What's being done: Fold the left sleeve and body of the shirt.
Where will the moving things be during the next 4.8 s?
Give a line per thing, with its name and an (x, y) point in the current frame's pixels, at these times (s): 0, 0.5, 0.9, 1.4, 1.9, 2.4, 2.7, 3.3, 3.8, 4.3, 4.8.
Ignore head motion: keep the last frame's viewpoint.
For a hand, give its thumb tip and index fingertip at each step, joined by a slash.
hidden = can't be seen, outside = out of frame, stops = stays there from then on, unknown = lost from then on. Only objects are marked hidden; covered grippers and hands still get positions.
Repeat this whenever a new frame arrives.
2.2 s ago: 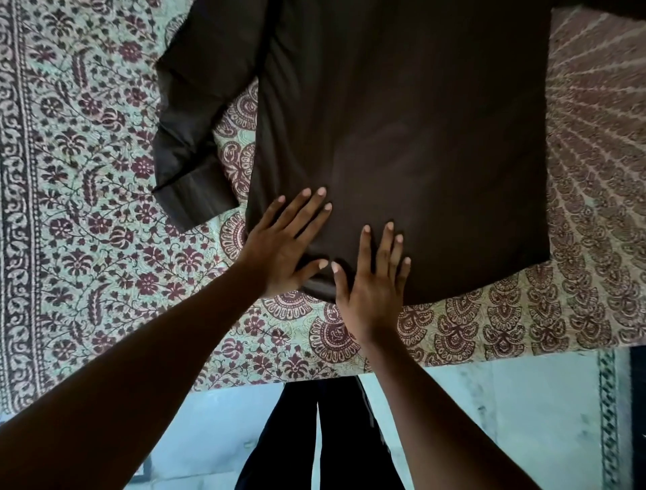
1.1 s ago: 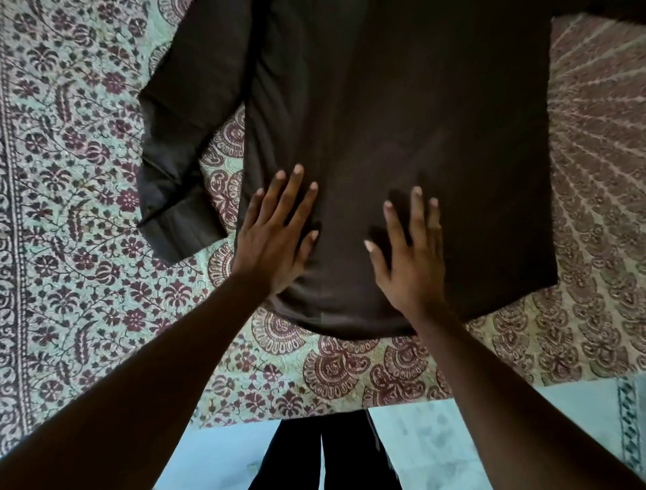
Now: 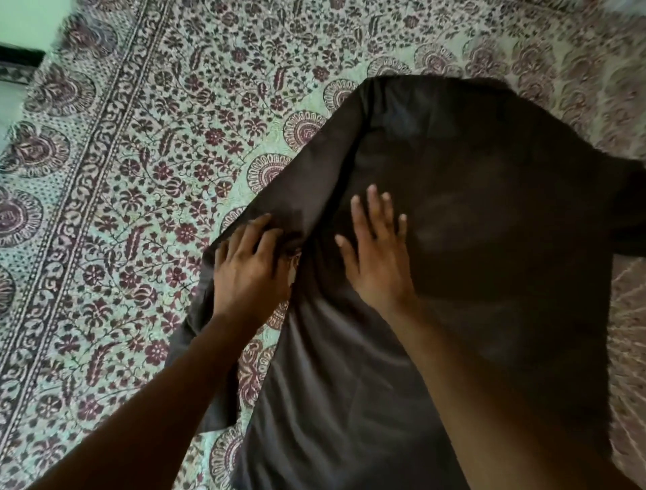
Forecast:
dark brown long-sleeved shirt: (454, 293) (453, 297) (455, 293) (427, 277) (399, 257) (395, 249) (400, 250) (402, 247) (406, 251) (455, 299) (455, 299)
left hand: (287, 256)/(278, 235) (238, 265)/(224, 242) (168, 177)/(157, 188) (115, 145)/(122, 150) outside/(21, 142) (4, 148)/(1, 134) (9, 141)/outside outside outside (64, 175)/(55, 131) (118, 179)/(121, 134)
right hand: (343, 237)/(359, 202) (316, 217)/(319, 222) (225, 187)/(264, 181) (159, 148)/(231, 141) (159, 152)/(152, 129) (152, 158)/(162, 146) (163, 186)/(169, 174) (157, 176)/(179, 172) (151, 180)/(173, 172) (133, 157)/(177, 133) (188, 156)/(227, 136)

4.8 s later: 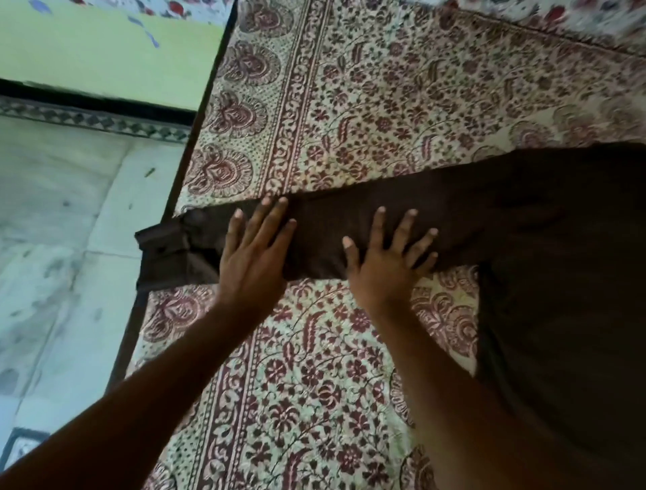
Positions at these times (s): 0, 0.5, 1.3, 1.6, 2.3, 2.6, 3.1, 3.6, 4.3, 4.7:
dark brown long-sleeved shirt: (575, 328) (575, 328) (575, 328) (575, 328) outside (642, 392) (610, 370) stops
left hand: (280, 265)/(286, 222) (450, 247)/(452, 213) (504, 389)/(521, 347) outside/(512, 448) outside outside outside outside outside outside
right hand: (350, 240)/(381, 215) (473, 270)/(509, 258) (536, 457)/(562, 424) outside/(507, 489) outside outside outside outside outside outside

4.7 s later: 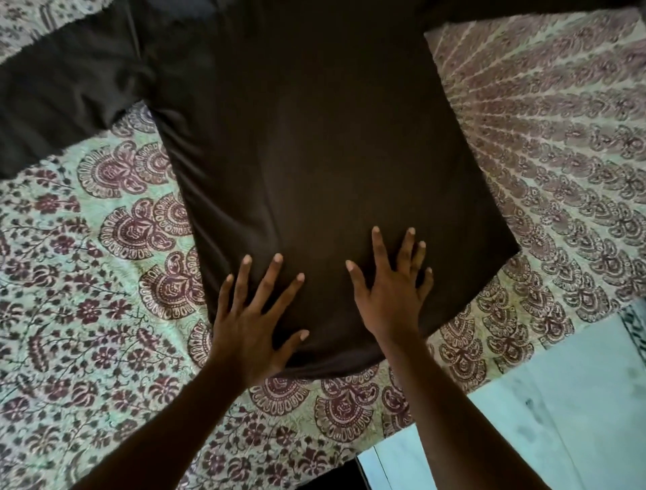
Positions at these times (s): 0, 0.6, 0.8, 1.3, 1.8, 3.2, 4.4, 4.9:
dark brown long-sleeved shirt: (318, 147) (318, 147) (318, 147) (318, 147) (250, 127) (321, 145) (319, 146) (325, 146)
left hand: (304, 330)/(295, 276) (217, 259)/(207, 218) (200, 278)/(198, 239) outside outside (164, 84)/(150, 74) (363, 59)/(354, 16) (338, 72)/(324, 39)
right hand: (351, 265)/(379, 232) (239, 230)/(247, 199) (232, 270)/(237, 236) outside/(9, 186) outside (267, 7)/outside (383, 2)/outside outside

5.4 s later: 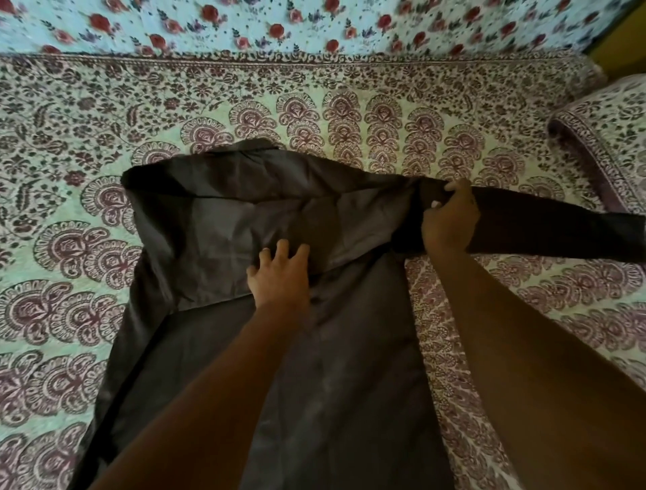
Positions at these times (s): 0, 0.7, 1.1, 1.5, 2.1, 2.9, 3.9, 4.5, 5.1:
dark brown long-sleeved shirt: (283, 328) (277, 330) (273, 349) (262, 379) (258, 423) (261, 417) (264, 426) (260, 416) (261, 413)
left hand: (305, 289)/(304, 246) (301, 289)/(304, 250) (217, 372)/(215, 335) outside outside outside outside outside outside
right hand: (439, 207)/(449, 190) (394, 247)/(399, 238) (282, 334)/(279, 317) (176, 451)/(174, 431) outside outside outside outside outside

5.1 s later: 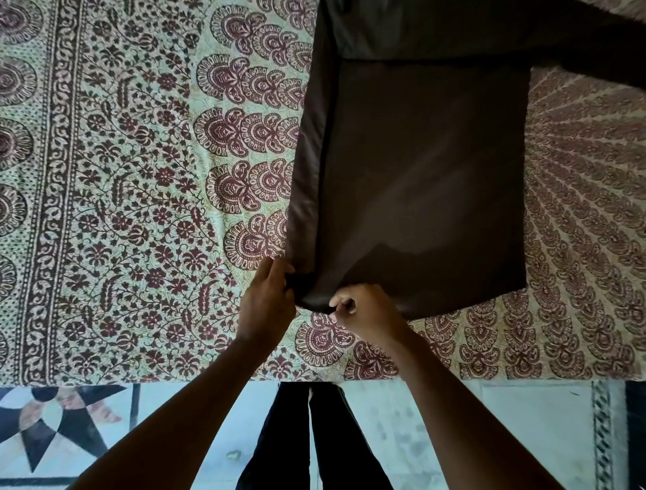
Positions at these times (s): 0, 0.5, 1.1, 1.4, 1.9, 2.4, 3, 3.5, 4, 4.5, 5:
left hand: (284, 289)/(289, 271) (297, 291)/(296, 286) (310, 266)/(308, 234) (314, 278)/(309, 216) (302, 199)/(306, 171) (320, 245)/(326, 199) (301, 201)/(300, 163) (323, 293)/(323, 246) (331, 266)/(332, 225) (342, 226)/(338, 184) (431, 82)/(424, 28)
right hand: (336, 310)/(330, 305) (304, 252)/(318, 238) (328, 273)/(337, 265) (336, 208)/(341, 196) (321, 260)/(322, 230) (328, 111)/(331, 96) (319, 232)/(325, 190) (351, 286)/(351, 256) (359, 239)/(358, 223) (372, 211)/(372, 193) (492, 61)/(490, 53)

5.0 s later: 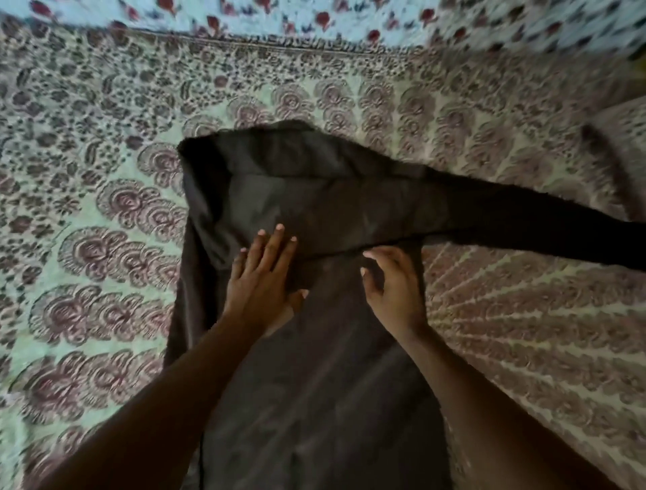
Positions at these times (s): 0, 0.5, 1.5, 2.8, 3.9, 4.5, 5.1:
left hand: (307, 292)/(292, 238) (323, 292)/(297, 229) (239, 310)/(221, 294) (201, 251)/(210, 236) (189, 389)/(206, 345) (184, 481)/(189, 422) outside
right hand: (367, 268)/(367, 255) (389, 205)/(397, 181) (243, 387)/(248, 361) (298, 198)/(298, 188) (278, 272)/(295, 255) (200, 347)/(225, 335) (194, 412)/(229, 402)

